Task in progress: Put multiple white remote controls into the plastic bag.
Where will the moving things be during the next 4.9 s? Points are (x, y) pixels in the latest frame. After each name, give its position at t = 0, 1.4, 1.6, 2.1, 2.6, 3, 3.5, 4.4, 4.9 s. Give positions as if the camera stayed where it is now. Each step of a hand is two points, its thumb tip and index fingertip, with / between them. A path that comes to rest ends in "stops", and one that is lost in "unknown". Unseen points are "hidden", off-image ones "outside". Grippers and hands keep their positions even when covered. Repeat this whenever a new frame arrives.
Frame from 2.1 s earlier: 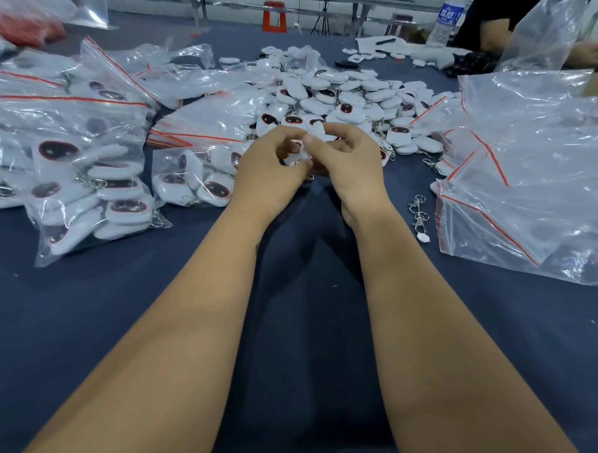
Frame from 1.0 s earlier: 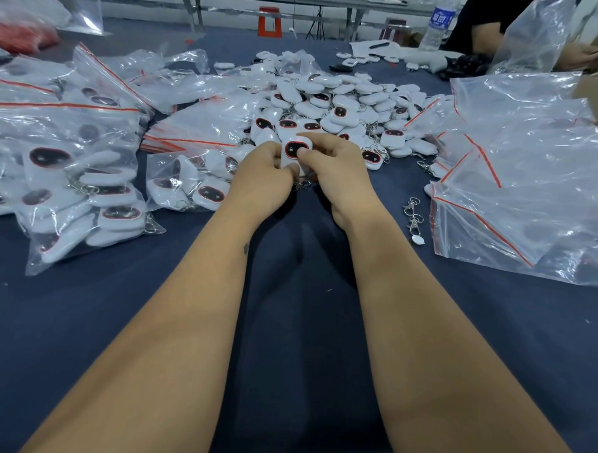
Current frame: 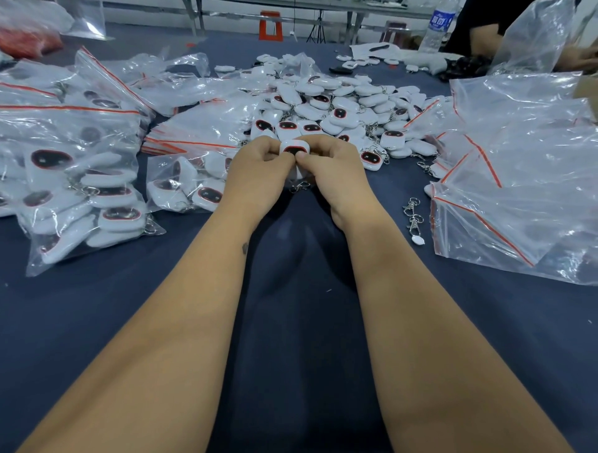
white keychain remote: (294, 153) (292, 131) (306, 126) hidden hidden hidden hidden hidden hidden
left hand: (292, 154)/(294, 156) (245, 133)/(254, 139) (265, 150)/(252, 129) (252, 132)/(257, 115) (259, 167)/(268, 134) (247, 159)/(259, 143) (262, 172)/(278, 170) (278, 146)/(278, 152) (279, 148)/(281, 152)
right hand: (299, 160)/(288, 148) (289, 139)/(299, 131) (302, 135)/(308, 128) (271, 153)/(264, 155) (325, 169)/(308, 143) (295, 174)/(296, 149) (288, 170)/(304, 161) (286, 165)/(284, 148) (294, 155)/(285, 139)

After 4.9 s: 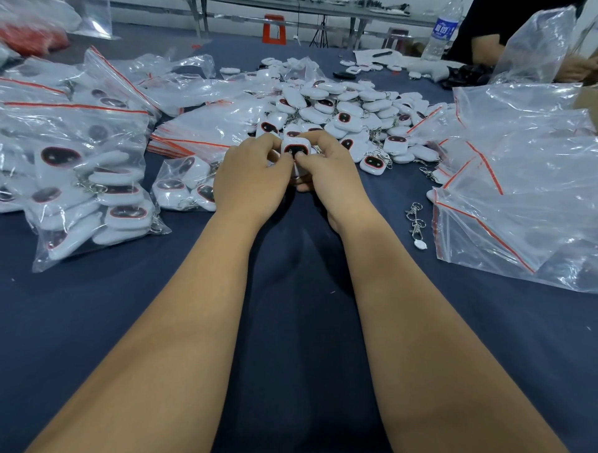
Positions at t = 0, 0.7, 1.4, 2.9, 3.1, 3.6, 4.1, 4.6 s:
white keychain remote: (295, 152) (293, 151) (313, 141) hidden hidden hidden hidden hidden
white keychain remote: (373, 164) (373, 164) (373, 164) hidden (374, 164) (321, 153) (300, 157) (296, 157)
left hand: (285, 150)/(286, 154) (286, 148)/(280, 160) (259, 156)/(253, 159) (258, 168)/(267, 152) (253, 168)/(264, 156) (267, 170)/(277, 166) (266, 151)/(277, 151) (281, 154)/(282, 147)
right hand: (300, 158)/(291, 142) (298, 158)/(287, 140) (309, 147)/(316, 135) (347, 173)/(349, 153) (351, 178)/(353, 168) (328, 153)/(339, 128) (293, 171)/(305, 133) (290, 171)/(300, 143)

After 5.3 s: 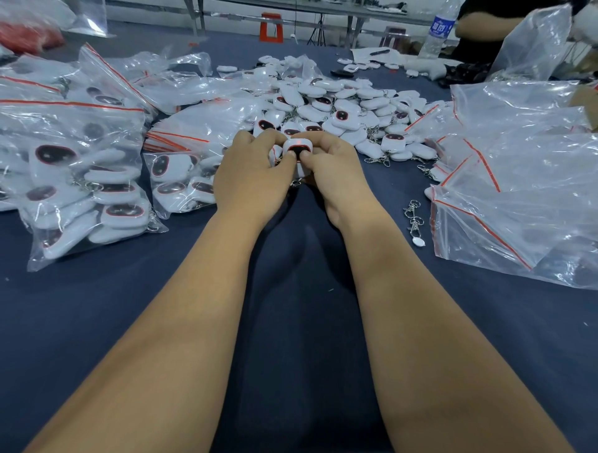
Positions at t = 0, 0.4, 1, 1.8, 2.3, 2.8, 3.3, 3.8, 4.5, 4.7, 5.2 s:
clear zip bag of remotes: (185, 182) (186, 182) (186, 184) (198, 186) (195, 187) (194, 187) (195, 185) (189, 185) stops
white keychain remote: (297, 153) (294, 153) (298, 150) (304, 135) hidden hidden hidden hidden hidden hidden hidden
white keychain remote: (347, 144) (347, 144) (347, 144) (347, 144) (347, 144) (347, 144) (331, 155) (317, 166) (305, 145) (300, 151) (293, 151)
left hand: (288, 146)/(288, 141) (287, 148)/(284, 140) (268, 164)/(267, 136) (271, 131)/(283, 137) (275, 131)/(286, 130) (268, 122)/(277, 120) (268, 163)/(276, 143) (265, 165)/(281, 158) (267, 146)/(281, 143) (268, 145)/(282, 143) (276, 144)/(279, 148)
right hand: (304, 160)/(289, 141) (301, 162)/(287, 142) (300, 142)/(307, 141) (301, 138)/(304, 131) (272, 160)/(260, 182) (273, 169)/(268, 177) (323, 166)/(304, 155) (311, 171)/(325, 162) (297, 163)/(300, 152) (293, 166)/(296, 141) (289, 163)/(283, 139)

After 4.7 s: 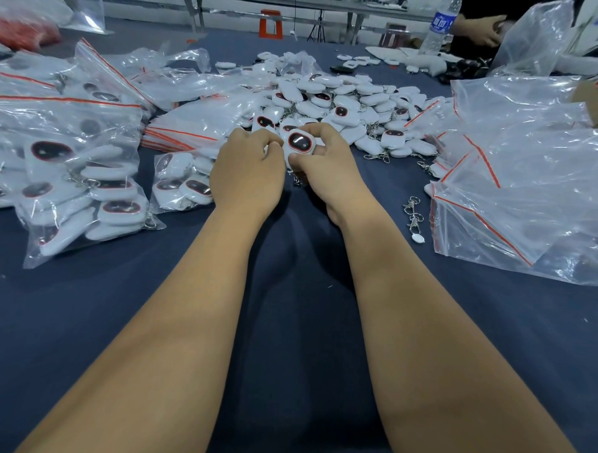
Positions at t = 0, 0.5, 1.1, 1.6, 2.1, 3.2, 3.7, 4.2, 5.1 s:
white keychain remote: (289, 127) (289, 127) (289, 127) (289, 127) (289, 127) (289, 127) (289, 127) (289, 127) (306, 144)
left hand: (266, 141)/(280, 139) (275, 140)/(278, 144) (278, 145)/(277, 153) (277, 144)/(277, 153) (274, 139)/(281, 135) (275, 133)/(287, 120) (274, 148)/(291, 136) (249, 159)/(265, 144) (284, 141)/(286, 117)
right hand: (292, 162)/(295, 137) (288, 160)/(282, 135) (295, 155)/(288, 139) (293, 156)/(283, 138) (295, 150)/(287, 139) (282, 164)/(271, 172) (304, 161)/(281, 151) (290, 159)/(323, 121) (317, 145)/(318, 137)

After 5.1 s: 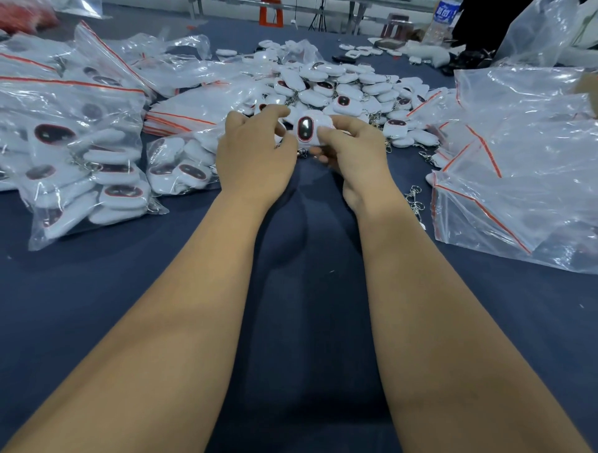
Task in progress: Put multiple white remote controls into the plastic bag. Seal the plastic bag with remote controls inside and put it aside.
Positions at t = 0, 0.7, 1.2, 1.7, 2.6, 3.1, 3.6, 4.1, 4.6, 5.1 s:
clear zip bag of remotes: (187, 165) (187, 164) (187, 164) (186, 164) (187, 164) (179, 166) (200, 166) (283, 152) (305, 175) (294, 167)
white keychain remote: (311, 128) (298, 133) (297, 136) (297, 136) (295, 134) (304, 123) hidden hidden hidden hidden
left hand: (287, 128)/(290, 104) (287, 128)/(289, 118) (285, 129)/(289, 125) (287, 130)/(284, 131) (287, 123)/(282, 130) (257, 130)/(246, 129) (273, 101)/(282, 92) (226, 102)/(249, 88) (294, 105)/(296, 134) (250, 98)/(281, 116)
right hand: (320, 133)/(321, 125) (300, 157)/(289, 149) (301, 140)/(291, 129) (300, 145)/(291, 132) (300, 139)/(287, 128) (302, 129)/(306, 118) (286, 131)/(279, 140) (322, 123)/(319, 119) (330, 121)/(327, 104) (323, 114)/(317, 122)

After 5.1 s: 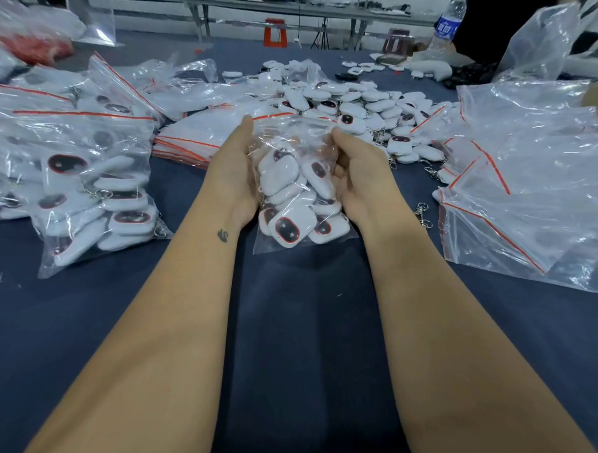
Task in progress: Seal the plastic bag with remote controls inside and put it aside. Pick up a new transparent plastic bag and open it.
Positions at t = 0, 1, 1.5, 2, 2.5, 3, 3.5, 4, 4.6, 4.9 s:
clear zip bag of remotes: (299, 187) (299, 190) (300, 191) (300, 195) (300, 197) (242, 206) (157, 166) (154, 156) stops
empty clear zip bag: (204, 130) (204, 130) (204, 130) (204, 130) (204, 130) (204, 130) (204, 130) (239, 109) (238, 115) (258, 125)
left hand: (254, 122)/(285, 137) (260, 137)/(269, 141) (276, 134)/(279, 142) (291, 144)/(277, 128) (275, 129)/(281, 138) (191, 122)/(216, 132) (90, 91)/(97, 74) (217, 132)/(228, 95) (279, 123)/(281, 138) (287, 155)/(292, 146)
right hand: (327, 135)/(321, 143) (323, 141)/(323, 146) (315, 142)/(317, 149) (302, 149)/(304, 152) (301, 147)/(299, 146) (216, 172)/(228, 150) (164, 188)/(161, 151) (256, 161)/(235, 160) (285, 168)/(275, 147) (297, 156)/(293, 150)

